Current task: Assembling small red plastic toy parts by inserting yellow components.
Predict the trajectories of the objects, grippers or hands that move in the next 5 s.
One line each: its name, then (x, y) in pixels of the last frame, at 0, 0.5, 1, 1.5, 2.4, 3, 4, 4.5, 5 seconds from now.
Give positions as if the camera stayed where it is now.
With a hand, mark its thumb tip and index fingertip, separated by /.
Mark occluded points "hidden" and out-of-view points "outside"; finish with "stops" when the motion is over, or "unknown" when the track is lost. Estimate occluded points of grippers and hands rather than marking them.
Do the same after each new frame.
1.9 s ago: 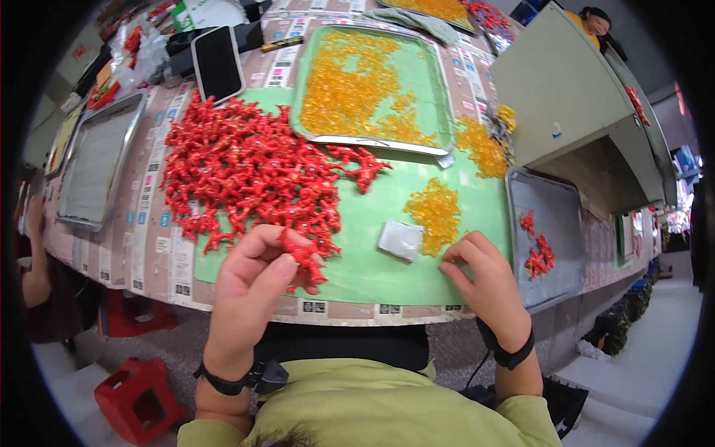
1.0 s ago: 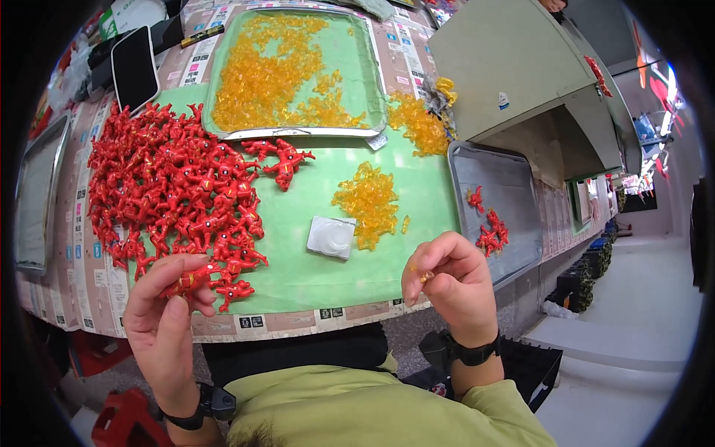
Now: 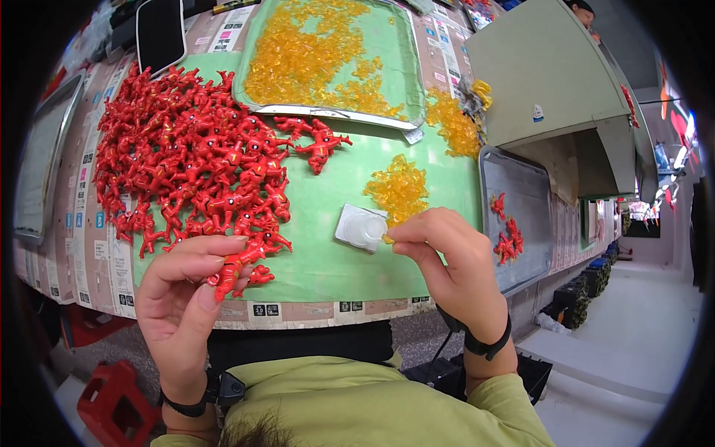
red toy figure: (232, 272) (279, 278) (317, 291) (341, 303) (510, 224) (525, 218) stops
red toy figure: (259, 275) (259, 275) (259, 275) (259, 275) (256, 278) (247, 279) (235, 287) (248, 278) (306, 289)
small translucent yellow insert: (388, 238) (401, 252) (313, 303) (341, 308) hidden hidden hidden hidden hidden
small translucent yellow insert: (432, 223) (432, 223) (432, 223) (432, 223) (432, 223) hidden (389, 238) (388, 239) (321, 299)
left hand: (213, 287)/(214, 262) (262, 293)/(267, 264) (294, 316)/(281, 289) (324, 328)/(324, 319) (254, 297)/(257, 270) (248, 293)/(253, 271) (253, 300)/(231, 265) (257, 301)/(245, 257) (292, 309)/(286, 271)
right hand: (403, 246)/(404, 237) (407, 261)/(409, 244) (332, 322)/(325, 297) (344, 326)/(355, 313) (520, 236)/(523, 229) (444, 240)/(450, 231) (409, 244)/(400, 235) (410, 249)/(399, 240) (350, 312)/(335, 291)

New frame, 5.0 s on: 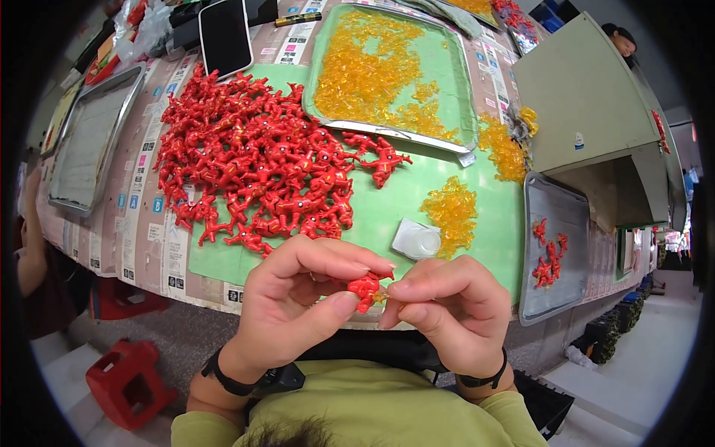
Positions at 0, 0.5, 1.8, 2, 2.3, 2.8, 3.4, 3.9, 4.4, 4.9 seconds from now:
red toy figure: (366, 287) (376, 304) (563, 282) (563, 282) (563, 282) (563, 282) hidden hidden hidden hidden
red toy figure: hidden (269, 260) (330, 258) (300, 257) (297, 245) (339, 258) (312, 258) (310, 248) (296, 247) (321, 263)
small translucent yellow insert: hidden hidden hidden hidden (480, 271) hidden hidden (471, 278) (436, 256) (435, 258)
left hand: (356, 301)/(354, 268) (366, 321)/(374, 299) (309, 268)/(329, 249) (297, 264)/(318, 239) (287, 257)/(290, 224) (337, 267)/(333, 234) (300, 266)/(298, 237) (299, 261)/(303, 225) (283, 259)/(287, 234) (305, 273)/(313, 247)
right hand: (405, 310)/(396, 289) (394, 324)/(389, 307) (469, 262)/(473, 250) (480, 270)/(483, 261) (495, 272)/(497, 260) (484, 282)/(484, 271) (515, 264)/(523, 251) (482, 292)/(482, 277) (452, 259)/(449, 248) (448, 265)/(446, 252)

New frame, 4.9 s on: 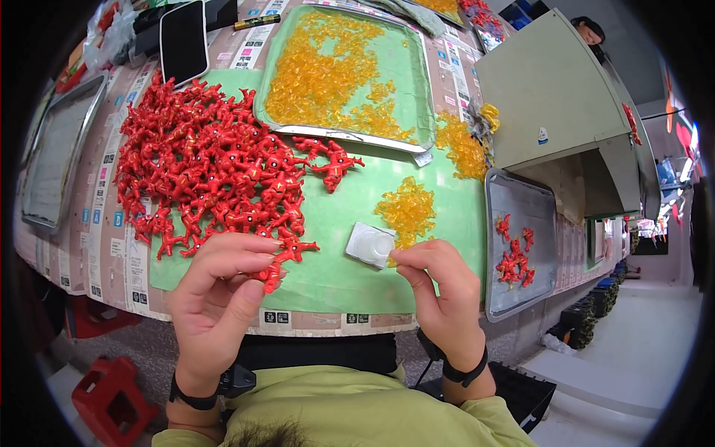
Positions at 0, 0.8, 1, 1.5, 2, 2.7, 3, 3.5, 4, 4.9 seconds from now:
red toy figure: (271, 274) (319, 287) (335, 294) (347, 307) (376, 289) hidden hidden hidden hidden hidden
red toy figure: (295, 248) (295, 248) (295, 248) (295, 248) (296, 251) (297, 254) (303, 266) (292, 276) (298, 277) (275, 276)
small translucent yellow insert: (392, 261) (376, 292) (356, 312) (348, 308) hidden hidden hidden hidden hidden hidden
small translucent yellow insert: hidden hidden hidden hidden hidden hidden hidden (465, 255) (426, 271) (392, 263)
left hand: (258, 285)/(263, 258) (304, 302)/(302, 278) (321, 307)/(317, 285) (333, 316)/(338, 307) (315, 292)/(322, 270) (291, 268)/(299, 246) (297, 275)/(303, 258) (286, 289)/(295, 254) (282, 285)/(283, 254) (259, 283)/(278, 261)
right hand: (406, 268)/(403, 255) (390, 304)/(390, 290) (371, 324)/(372, 306) (361, 326)/(363, 309) (413, 306)/(417, 295) (486, 262)/(489, 248) (435, 257)/(437, 252) (463, 263)/(468, 247) (429, 278)/(427, 253) (408, 274)/(401, 255)

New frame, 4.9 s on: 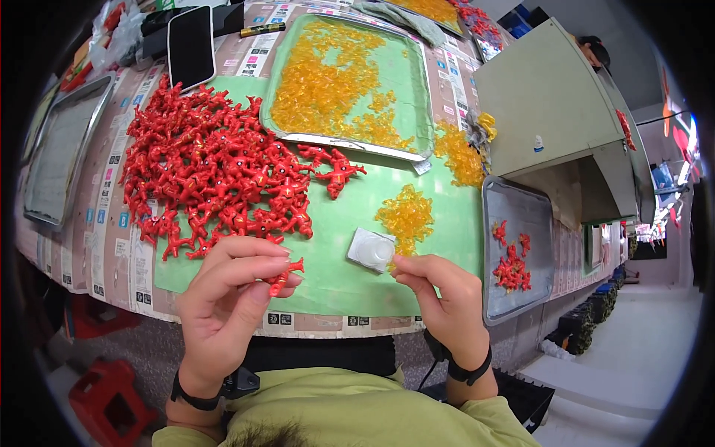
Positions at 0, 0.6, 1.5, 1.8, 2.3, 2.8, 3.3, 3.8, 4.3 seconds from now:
red toy figure: (283, 277) (324, 297) (525, 242) (531, 272) hidden hidden hidden hidden hidden
red toy figure: hidden hidden hidden hidden (277, 268) (245, 263) (248, 262) (242, 252) (267, 253)
small translucent yellow insert: (392, 267) (338, 300) hidden hidden hidden hidden hidden hidden hidden
left hand: (267, 284)/(285, 263) (314, 308)/(311, 288) (243, 246)/(237, 232) (273, 266)/(274, 246) (269, 276)/(282, 262) (249, 265)/(261, 245) (261, 266)/(252, 237) (249, 269)/(251, 238) (257, 266)/(276, 235)
right hand: (408, 278)/(401, 259) (351, 318)/(339, 289) (529, 263)/(532, 248) (538, 275)/(542, 266) (440, 256)/(433, 239) (453, 262)/(450, 248) (431, 256)/(435, 242) (444, 262)/(444, 250) (450, 271)/(444, 257)

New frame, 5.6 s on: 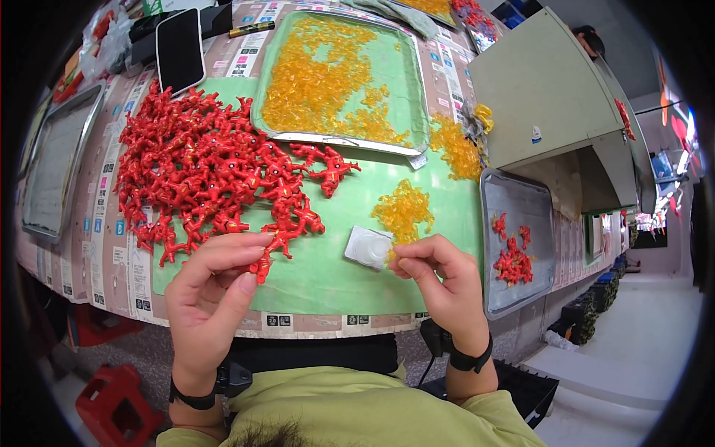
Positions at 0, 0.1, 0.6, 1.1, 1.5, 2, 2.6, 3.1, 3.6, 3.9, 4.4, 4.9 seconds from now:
red toy figure: (264, 263) (262, 262) (320, 279) (330, 288) (342, 306) (544, 259) hidden hidden hidden hidden hidden hidden
red toy figure: hidden hidden hidden (217, 278) (217, 278) (217, 278) (248, 285) (244, 286) (250, 290) (240, 288) (252, 299) (284, 295)
small translucent yellow insert: (392, 257) (393, 260) (371, 295) (331, 289) (346, 304) hidden hidden hidden hidden hidden hidden hidden
small translucent yellow insert: hidden hidden hidden hidden hidden hidden (431, 228) (450, 241) (435, 273) (395, 257) (390, 259) (391, 268)
left hand: (251, 276)/(258, 250) (252, 276)/(259, 250) (302, 292)/(310, 268) (316, 305)/(311, 289) (329, 316)/(332, 304) (229, 299)/(228, 271) (250, 296)/(254, 279) (255, 298)/(253, 266) (259, 295)/(254, 264) (258, 295)/(253, 266) (269, 307)/(266, 277) (286, 301)/(290, 265)
right hand: (408, 262)/(401, 254) (410, 264)/(404, 256) (402, 304)/(391, 284) (358, 304)/(350, 289) (361, 319)/(361, 309) (556, 265)/(556, 257) (443, 233)/(442, 220) (454, 244)/(449, 237) (447, 275)/(437, 266) (413, 260)/(407, 249) (412, 260)/(402, 250) (409, 278)/(398, 266)

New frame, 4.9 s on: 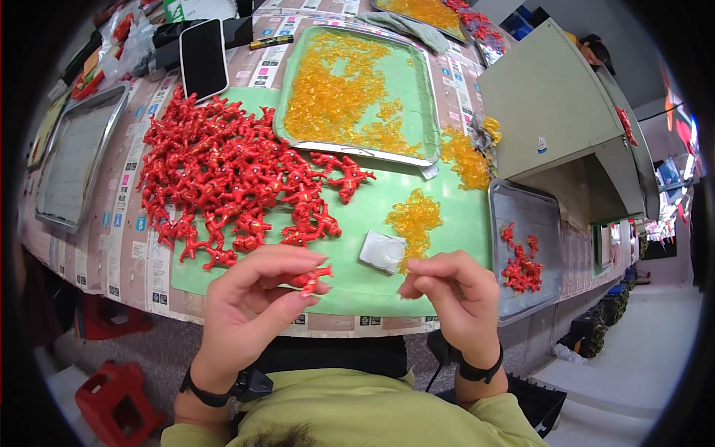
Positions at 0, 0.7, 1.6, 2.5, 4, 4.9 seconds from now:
red toy figure: (309, 280) (349, 283) (542, 261) hidden hidden hidden
red toy figure: hidden hidden hidden (232, 251) (288, 257) (298, 261)
small translucent yellow insert: (404, 268) (358, 282) hidden hidden hidden hidden
left hand: (306, 294)/(312, 261) (343, 295)/(341, 280) (242, 250)/(241, 233) (230, 256)/(240, 244) (281, 271)/(288, 241) (285, 276)/(290, 248)
right hand: (420, 279)/(411, 267) (379, 297)/(366, 278) (556, 263)/(553, 257) (457, 263)/(444, 247) (461, 268)/(460, 254) (473, 274)/(467, 260)

